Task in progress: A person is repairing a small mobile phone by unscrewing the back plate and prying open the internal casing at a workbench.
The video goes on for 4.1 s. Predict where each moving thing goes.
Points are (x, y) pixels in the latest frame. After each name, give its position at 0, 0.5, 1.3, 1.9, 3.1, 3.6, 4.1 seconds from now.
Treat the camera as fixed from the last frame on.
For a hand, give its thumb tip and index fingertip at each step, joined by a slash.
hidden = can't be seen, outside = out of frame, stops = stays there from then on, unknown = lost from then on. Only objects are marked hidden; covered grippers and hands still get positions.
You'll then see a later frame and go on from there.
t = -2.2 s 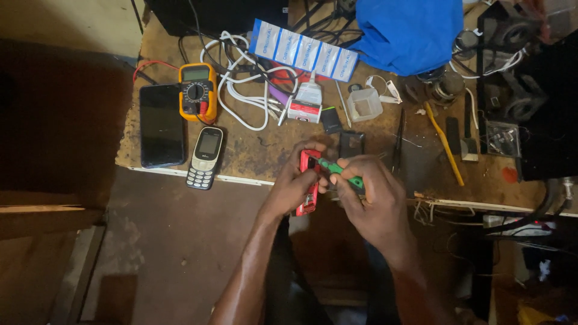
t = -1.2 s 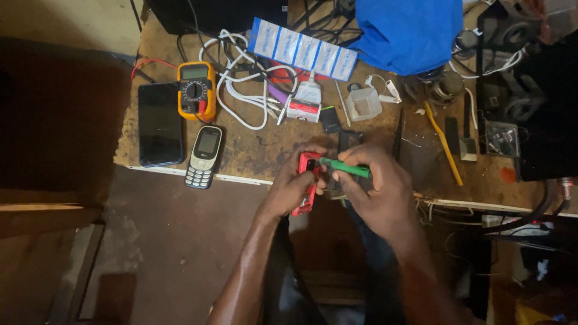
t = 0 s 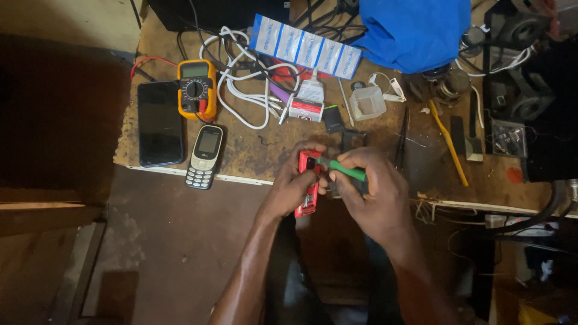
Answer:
small red mobile phone: (308, 183) (307, 183) (306, 184) (310, 185) (333, 174) (320, 174) (311, 169)
green-handled screwdriver: (341, 168) (340, 169) (341, 165) (348, 167) (425, 156) (422, 160) (427, 169)
left hand: (315, 175)/(322, 146) (315, 176)/(322, 148) (314, 178)/(322, 150) (317, 177)/(324, 152) (338, 187)/(344, 158) (329, 181)/(327, 152) (321, 177)/(319, 149)
right hand: (335, 172)/(345, 163) (335, 171)/(343, 163) (337, 170)/(346, 160) (335, 166)/(354, 154) (432, 168)/(422, 163) (422, 169)/(420, 161) (425, 169)/(429, 159)

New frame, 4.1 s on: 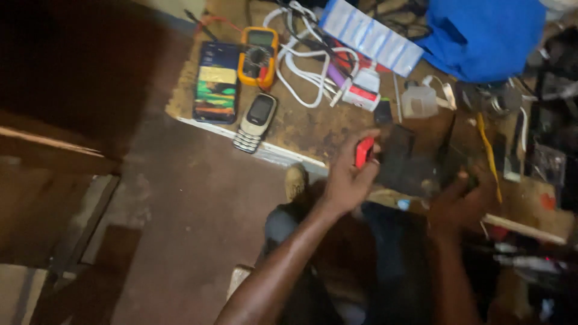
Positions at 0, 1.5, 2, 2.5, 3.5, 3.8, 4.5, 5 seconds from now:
small red mobile phone: (363, 153) hidden hidden (367, 286) (371, 277) (371, 279) stops
green-handled screwdriver: (470, 177) (462, 166) stops
left hand: (371, 162)/(376, 134) (194, 98)/(208, 74) (198, 96)/(206, 74) (374, 295)/(389, 284) (373, 284)/(385, 263) stops

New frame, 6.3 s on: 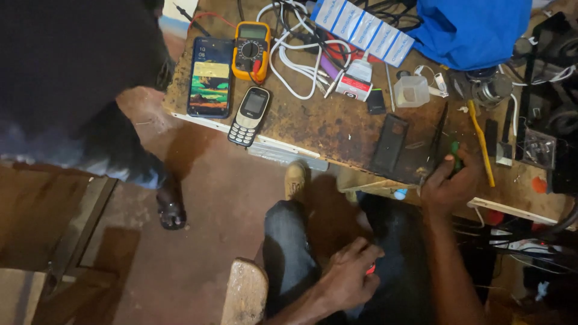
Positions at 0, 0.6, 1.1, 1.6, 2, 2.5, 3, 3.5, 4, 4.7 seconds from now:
small red mobile phone: (370, 270) (357, 253) (351, 180) (349, 180) (349, 180) (352, 181) stops
green-handled screwdriver: (455, 152) (456, 156) (434, 162) (421, 159) (422, 163) (415, 176) (412, 174) (413, 174) (412, 176) (412, 183)
left hand: (372, 276)/(383, 254) (368, 237)/(373, 220) (339, 145)/(358, 145) (338, 142)/(360, 145) (340, 142)/(361, 146) (341, 143)/(366, 150) (341, 146)/(367, 150) (341, 147)/(367, 150) (344, 147)/(368, 151) (348, 149)/(371, 154)
right hand: (453, 158)/(462, 151) (455, 159)/(464, 154) (430, 161)/(451, 156) (421, 159)/(441, 153) (421, 162)/(441, 155) (422, 180)/(436, 177) (414, 176)/(428, 176) (417, 177)/(429, 175) (419, 180)/(433, 176) (410, 187)/(428, 182)

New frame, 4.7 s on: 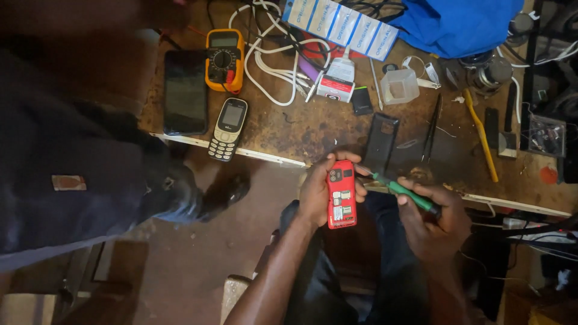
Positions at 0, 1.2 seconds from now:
green-handled screwdriver: (403, 191) (379, 171)
left hand: (334, 156)/(360, 159) (326, 149)/(348, 158)
right hand: (400, 195)/(419, 189) (382, 175)/(388, 159)

